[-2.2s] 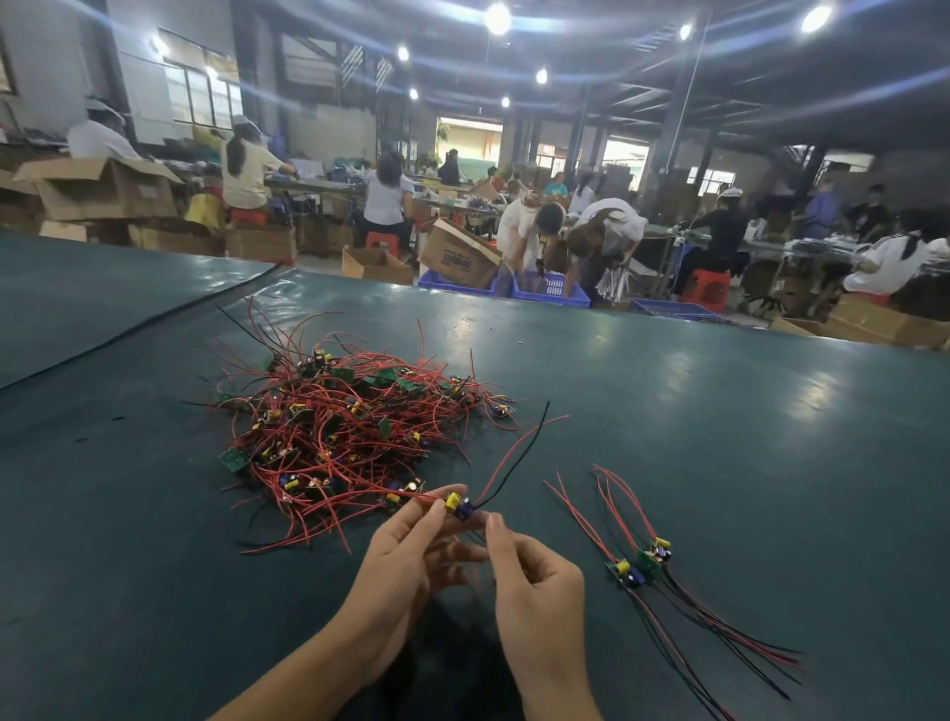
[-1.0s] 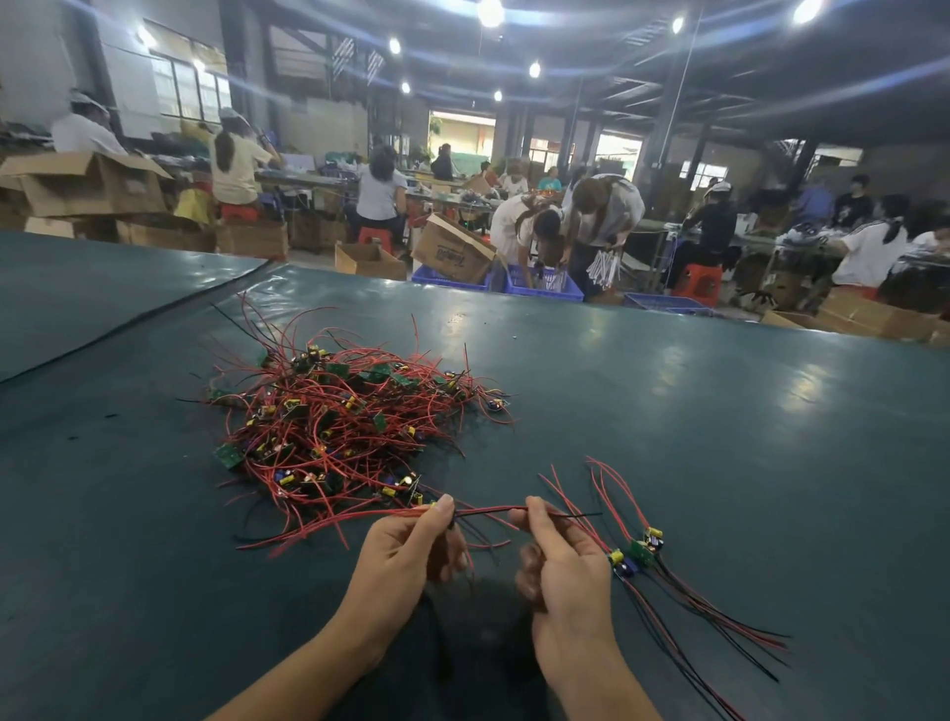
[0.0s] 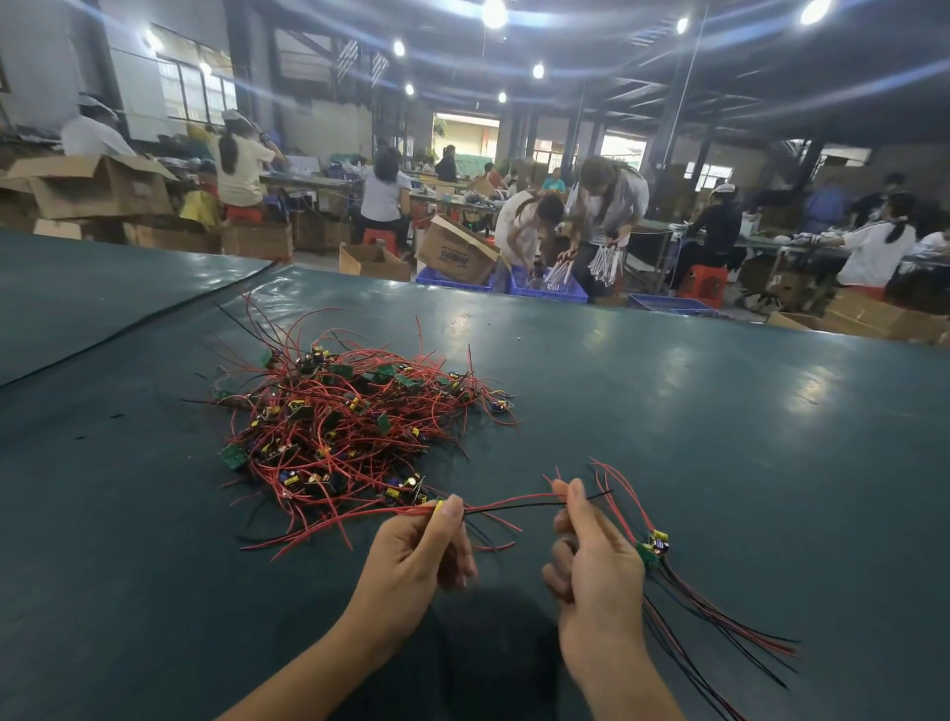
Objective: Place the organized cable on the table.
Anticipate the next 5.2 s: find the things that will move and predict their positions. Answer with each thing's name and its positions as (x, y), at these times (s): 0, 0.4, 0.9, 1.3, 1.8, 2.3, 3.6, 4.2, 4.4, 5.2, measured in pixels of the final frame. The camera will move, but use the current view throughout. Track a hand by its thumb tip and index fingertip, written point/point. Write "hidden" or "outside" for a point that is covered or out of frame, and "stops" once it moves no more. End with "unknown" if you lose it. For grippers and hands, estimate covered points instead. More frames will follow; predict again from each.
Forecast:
small circuit board with red and black wires: (442, 508) (480, 543) (625, 554) (609, 542) stops
small circuit board with red and black wires: (413, 485) (413, 485) (413, 485) (399, 490) (472, 512) (502, 518) (452, 532) (449, 538) (452, 540) (409, 472)
left hand: (457, 499)/(471, 560) (464, 504)/(459, 592) (399, 513)/(402, 474) (387, 499)/(385, 484) (455, 510)/(461, 500) (469, 528)/(444, 530) (481, 511)/(477, 580) (485, 516)/(475, 578) (490, 524)/(473, 588) (425, 469)/(438, 482)
right hand: (562, 481)/(543, 490) (502, 508)/(477, 593) (626, 520)/(582, 506) (565, 514)/(556, 505) (497, 510)/(470, 529) (504, 516)/(501, 512) (520, 506)/(514, 513) (473, 520)/(459, 526) (540, 503)/(522, 510) (605, 479)/(543, 482)

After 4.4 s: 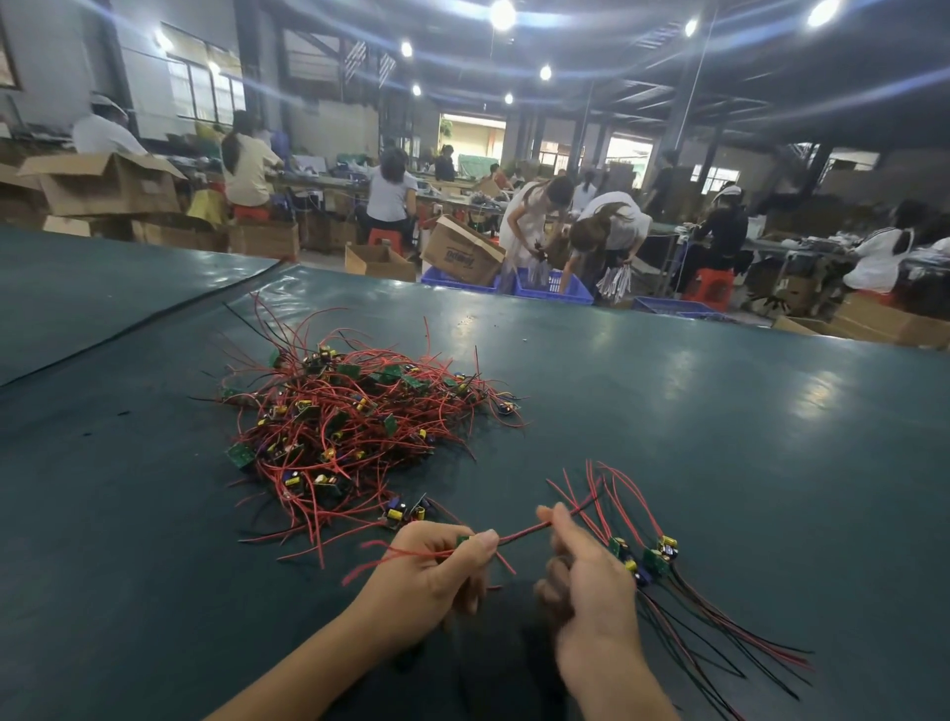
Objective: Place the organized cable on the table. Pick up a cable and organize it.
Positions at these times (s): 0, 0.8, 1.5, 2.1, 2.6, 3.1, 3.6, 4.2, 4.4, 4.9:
small circuit board with red and black wires: (462, 546) (419, 476) (470, 524) (465, 530) (464, 534) (461, 540) (452, 524) (456, 533) (451, 525) (633, 556)
left hand: (499, 529)/(481, 593) (433, 471)/(446, 485) (464, 498)/(467, 560) (493, 525)/(504, 541) (497, 518)/(481, 595) (500, 519)/(488, 574) (482, 515)/(471, 578) (479, 502)/(481, 556) (477, 496)/(474, 545) (416, 520)/(425, 491)
right hand: (548, 508)/(530, 514) (616, 485)/(552, 487) (492, 521)/(473, 525) (491, 520)/(467, 528) (555, 503)/(533, 507) (488, 515)/(463, 533) (572, 486)/(543, 496) (494, 514)/(446, 560) (517, 493)/(487, 572) (608, 505)/(589, 516)

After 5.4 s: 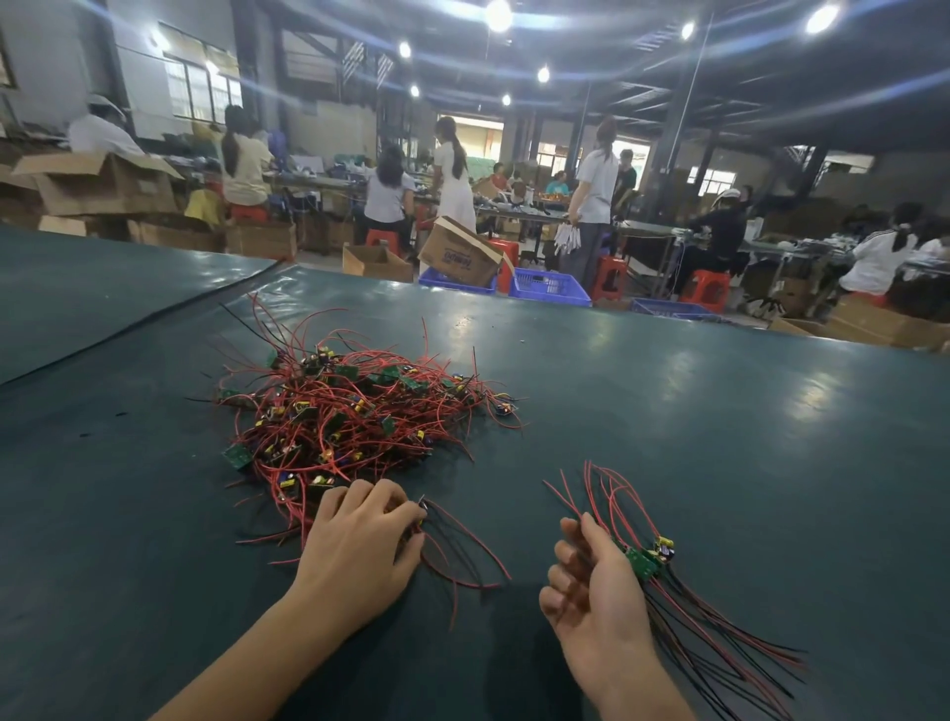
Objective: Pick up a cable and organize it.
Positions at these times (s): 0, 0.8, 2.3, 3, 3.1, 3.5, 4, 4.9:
small circuit board with red and black wires: (417, 513) (458, 508) (488, 552) (488, 548) (484, 549) (492, 554) (476, 558) (472, 563)
left hand: (416, 553)/(417, 533) (441, 517)/(463, 499) (494, 534)/(485, 547) (491, 524)/(491, 570) (486, 526)/(490, 571) (488, 525)/(489, 567) (502, 548)/(485, 581) (507, 561)/(470, 583)
right hand: (573, 512)/(554, 526) (567, 513)/(546, 525) (494, 524)/(479, 540) (501, 512)/(469, 550) (481, 524)/(460, 548) (498, 528)/(468, 544) (535, 516)/(504, 528) (517, 521)/(491, 539)

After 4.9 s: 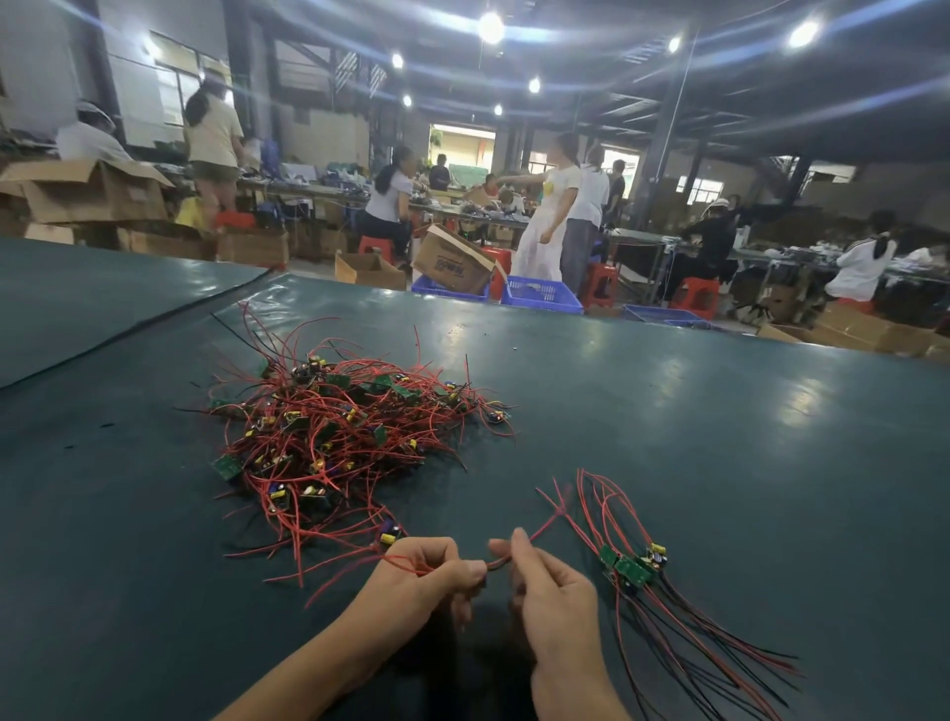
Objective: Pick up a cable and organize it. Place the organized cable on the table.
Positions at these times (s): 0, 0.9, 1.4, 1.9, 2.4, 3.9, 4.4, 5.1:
small circuit board with red and black wires: (465, 574) (431, 515) (467, 562) (471, 547) (476, 550) (472, 547) (526, 552) (573, 576)
left hand: (499, 571)/(463, 594) (430, 499)/(448, 540) (472, 539)/(482, 577) (480, 518)/(484, 589) (487, 531)/(474, 607) (500, 544)/(480, 590) (485, 574)/(472, 567) (406, 525)/(426, 502)
right hand: (509, 530)/(483, 549) (643, 501)/(554, 496) (476, 535)/(464, 551) (488, 531)/(476, 557) (550, 516)/(539, 522) (500, 520)/(491, 557) (518, 518)/(504, 539) (546, 544)/(561, 514)

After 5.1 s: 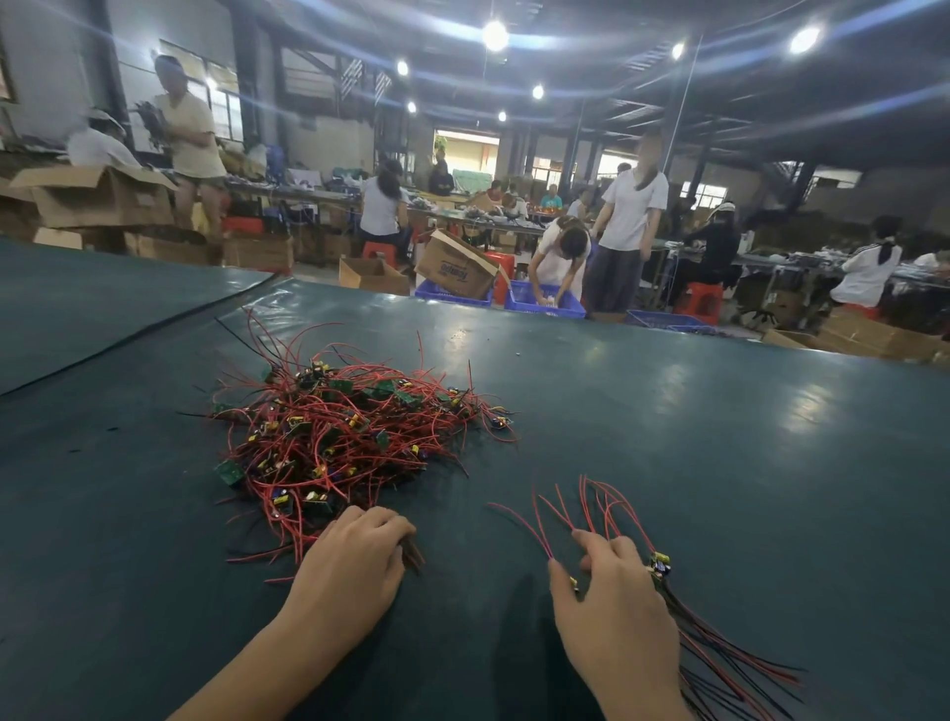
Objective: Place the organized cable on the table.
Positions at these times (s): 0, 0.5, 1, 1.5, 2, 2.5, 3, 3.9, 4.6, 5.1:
small circuit board with red and black wires: (395, 541) (491, 565) (474, 558) (486, 563) (477, 547) (435, 566) (433, 568) (434, 560) (458, 560) (478, 550)
left hand: (407, 531)/(428, 508) (482, 587)/(508, 546) (473, 537)/(466, 581) (474, 542)/(477, 550) (465, 531)/(453, 534) (482, 539)/(464, 601) (483, 541)/(461, 609) (481, 543)/(458, 598) (463, 545)/(471, 583) (504, 589)/(496, 567)
right hand: (547, 551)/(562, 521) (473, 554)/(457, 555) (479, 548)/(471, 547) (505, 534)/(485, 555) (511, 522)/(483, 543) (512, 529)/(482, 552) (594, 507)/(567, 521) (580, 529)/(575, 538) (522, 520)/(481, 540) (495, 535)/(478, 540)

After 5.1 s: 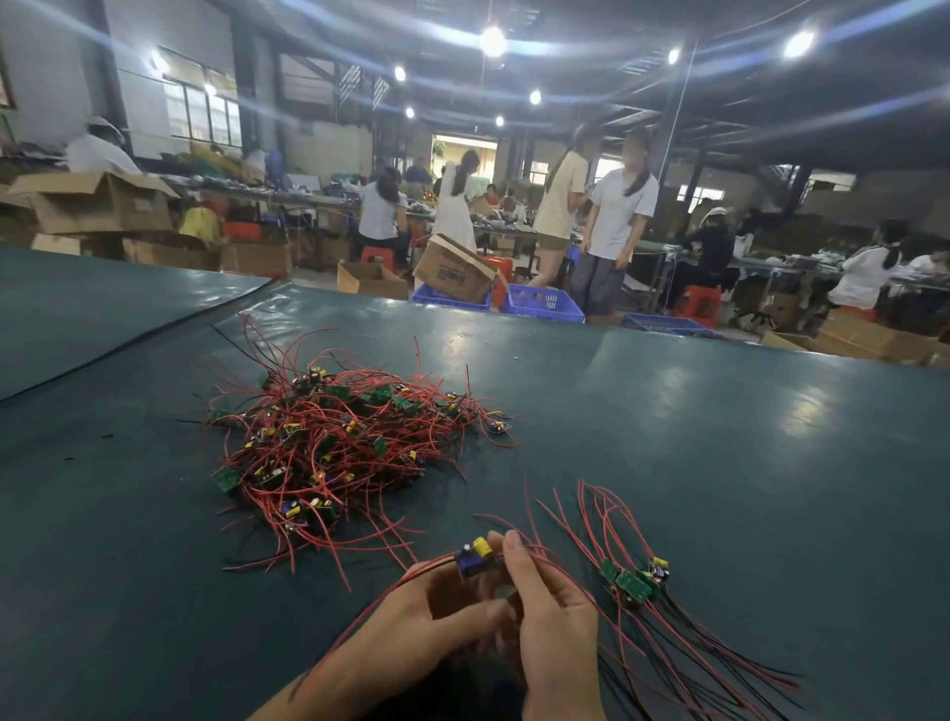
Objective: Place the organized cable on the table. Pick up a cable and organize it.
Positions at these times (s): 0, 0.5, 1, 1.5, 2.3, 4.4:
small circuit board with red and black wires: (475, 557) (462, 561) (457, 559) (461, 562) (457, 556) (577, 568)
small circuit board with red and black wires: (291, 510) (291, 510) (291, 510) (291, 510) (291, 510) (379, 522)
left hand: (501, 597)/(493, 575) (469, 548)/(482, 597) (486, 546)/(462, 623) (492, 547)/(490, 610) (486, 547)/(504, 581) (497, 593)/(510, 585)
right hand: (492, 542)/(475, 547) (493, 538)/(471, 542) (581, 517)/(558, 515) (488, 538)/(467, 558) (482, 539)/(446, 552) (458, 578)/(433, 577)

